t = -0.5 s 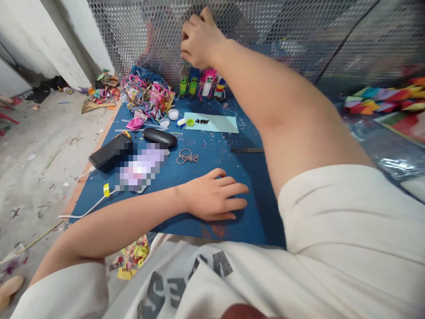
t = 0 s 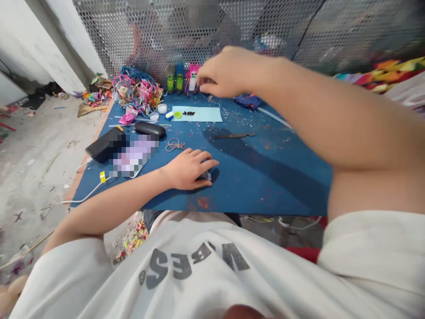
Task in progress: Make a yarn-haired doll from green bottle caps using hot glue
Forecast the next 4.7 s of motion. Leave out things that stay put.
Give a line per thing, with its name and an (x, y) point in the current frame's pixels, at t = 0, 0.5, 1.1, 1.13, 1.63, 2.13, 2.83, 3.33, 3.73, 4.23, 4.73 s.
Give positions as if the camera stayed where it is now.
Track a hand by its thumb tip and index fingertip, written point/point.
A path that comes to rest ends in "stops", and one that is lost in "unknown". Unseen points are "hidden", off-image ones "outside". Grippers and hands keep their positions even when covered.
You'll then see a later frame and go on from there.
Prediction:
loose greyish yarn strand: (175, 144) (175, 144) (165, 150) (165, 151) hidden hidden hidden hidden hidden hidden hidden
white cap with doll face: (169, 114) (169, 114) (169, 114) (169, 114) (169, 114) (167, 114) (206, 152) (202, 157) (202, 153) (210, 165) (202, 150)
flat metal tweezers: (234, 136) (234, 136) (234, 136) (234, 136) (234, 136) (234, 136) (234, 136) (227, 135) (230, 129) (218, 163) (223, 136)
small clear bag of dark pieces: (208, 176) hidden hidden hidden hidden (164, 150) (171, 145) stops
left hand: (210, 182)/(216, 165) (202, 162)/(204, 157) (211, 188)/(213, 180) (211, 190)/(213, 180) (181, 148)/(183, 149) (197, 153)/(198, 144) (208, 162)/(204, 150) (202, 160)/(199, 155) (205, 158)/(197, 149) (213, 179)/(207, 159) (207, 158)/(198, 147)
right hand: (202, 91)/(200, 88) (205, 148)/(202, 150) (172, 152)/(171, 150) (171, 150)/(171, 151) (128, 83)/(137, 67) (171, 117)/(174, 113) (206, 157)/(201, 158) (231, 135)/(231, 129) (236, 127)/(236, 128) (220, 161)/(221, 164) (227, 139)/(227, 147)

